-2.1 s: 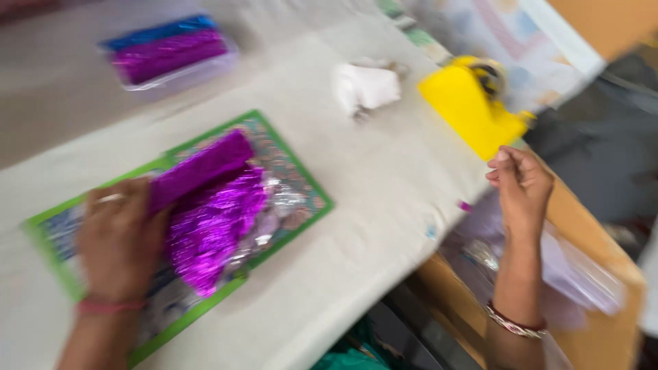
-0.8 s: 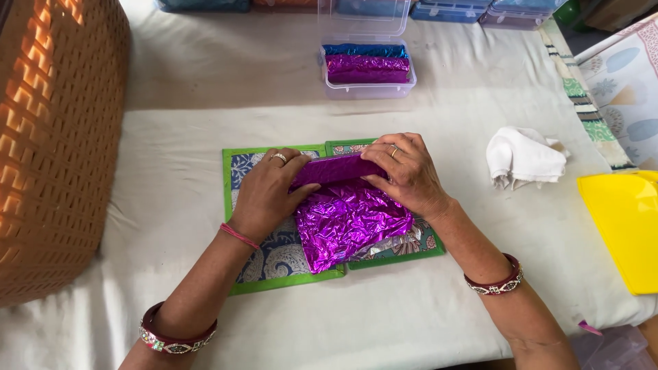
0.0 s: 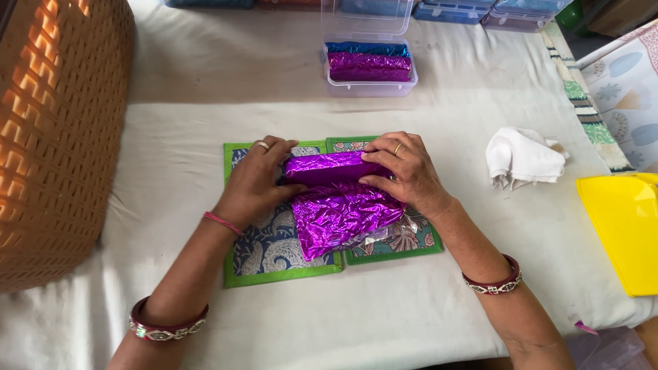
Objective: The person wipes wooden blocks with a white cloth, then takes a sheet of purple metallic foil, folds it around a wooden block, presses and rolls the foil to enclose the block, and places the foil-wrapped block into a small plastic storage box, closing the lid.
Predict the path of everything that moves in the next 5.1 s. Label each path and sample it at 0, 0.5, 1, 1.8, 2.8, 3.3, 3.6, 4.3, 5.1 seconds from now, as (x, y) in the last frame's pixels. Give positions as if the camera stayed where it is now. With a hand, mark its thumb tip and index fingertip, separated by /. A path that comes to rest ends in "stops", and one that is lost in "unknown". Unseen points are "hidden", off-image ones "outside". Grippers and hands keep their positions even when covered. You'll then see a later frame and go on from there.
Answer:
left hand: (303, 189)/(294, 142) (313, 191)/(303, 153) (308, 185)/(303, 160) (312, 188)/(303, 155) (298, 192)/(298, 157) (309, 185)/(295, 164) (310, 188)/(300, 167) (316, 191)/(306, 150) (307, 186)/(308, 156)
right hand: (360, 185)/(363, 161) (359, 188)/(366, 166) (369, 174)/(361, 159) (361, 190)/(357, 159) (371, 185)/(365, 159) (366, 183)/(366, 157) (368, 185)/(366, 162) (363, 190)/(358, 157) (415, 161)/(417, 127)

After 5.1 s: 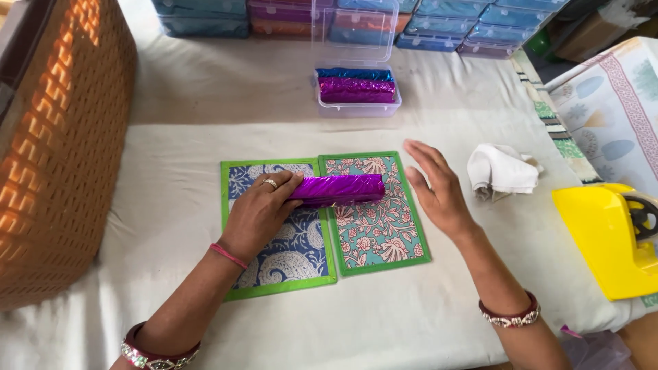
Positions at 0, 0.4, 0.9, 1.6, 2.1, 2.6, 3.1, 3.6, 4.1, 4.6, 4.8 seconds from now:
left hand: (299, 203)/(300, 175) (302, 205)/(296, 177) (303, 212)/(286, 188) (295, 210)/(288, 185) (296, 211)/(288, 185) (272, 213)/(264, 186) (272, 183)/(271, 203) (276, 188)/(273, 200) (278, 182)/(277, 200) (278, 186)/(276, 198) (290, 191)/(278, 170)
right hand: (400, 177)/(400, 146) (355, 193)/(357, 179) (357, 202)/(356, 180) (360, 205)/(360, 177) (361, 204)/(357, 168) (349, 203)/(343, 179) stops

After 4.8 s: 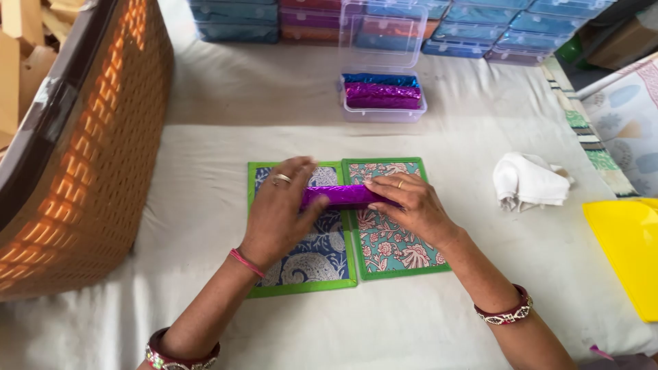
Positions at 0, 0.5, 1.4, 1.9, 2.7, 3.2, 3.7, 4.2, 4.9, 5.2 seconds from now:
purple foil-wrapped block: (350, 195) (361, 195) (341, 197) (372, 167) (405, 94) (383, 100) (390, 99) (388, 103) (381, 105) (381, 105)
left hand: (314, 194)/(303, 173) (322, 208)/(327, 176) (315, 209)/(315, 182) (322, 182)/(318, 156) (342, 108)/(342, 91) (346, 121)/(346, 96) (357, 129)/(354, 98) (362, 134)/(355, 103) (359, 130)/(351, 100) (359, 128)/(347, 97)
right hand: (372, 209)/(365, 184) (322, 246)/(331, 191) (376, 211)/(368, 183) (399, 186)/(394, 159) (434, 103)/(425, 81) (407, 107)/(396, 86) (435, 87)/(436, 79) (430, 95)/(432, 89) (422, 108)/(432, 93) (426, 104)/(429, 97)

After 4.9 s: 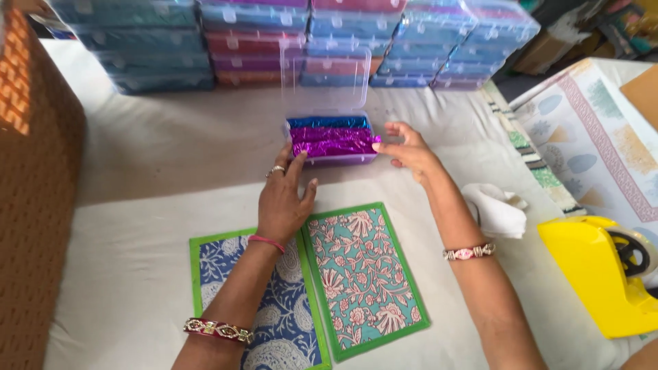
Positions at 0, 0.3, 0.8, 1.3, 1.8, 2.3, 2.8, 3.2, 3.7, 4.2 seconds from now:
left hand: (314, 182)/(303, 151) (315, 180)/(297, 147) (309, 179)/(296, 149) (319, 177)/(310, 145) (359, 167)/(347, 140) (362, 170)/(350, 145) (359, 169)/(347, 143) (357, 174)/(347, 143) (287, 153)/(276, 133) (300, 165)/(289, 137)
right hand: (378, 146)/(386, 128) (381, 141)/(383, 133) (374, 143)/(373, 137) (374, 140)/(371, 138) (378, 141)/(375, 139) (377, 145)/(370, 138) (378, 148)/(375, 143) (370, 143)/(382, 129) (382, 149)/(379, 142) (377, 145)/(368, 132)

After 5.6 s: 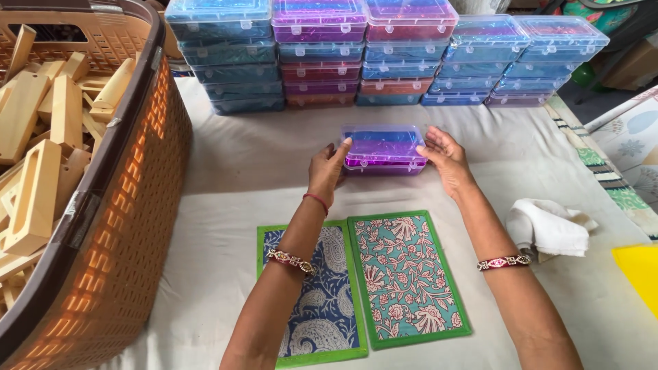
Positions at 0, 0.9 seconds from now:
left hand: (345, 139)/(341, 147) (339, 155)/(330, 147)
right hand: (420, 148)/(428, 126) (413, 152)/(409, 148)

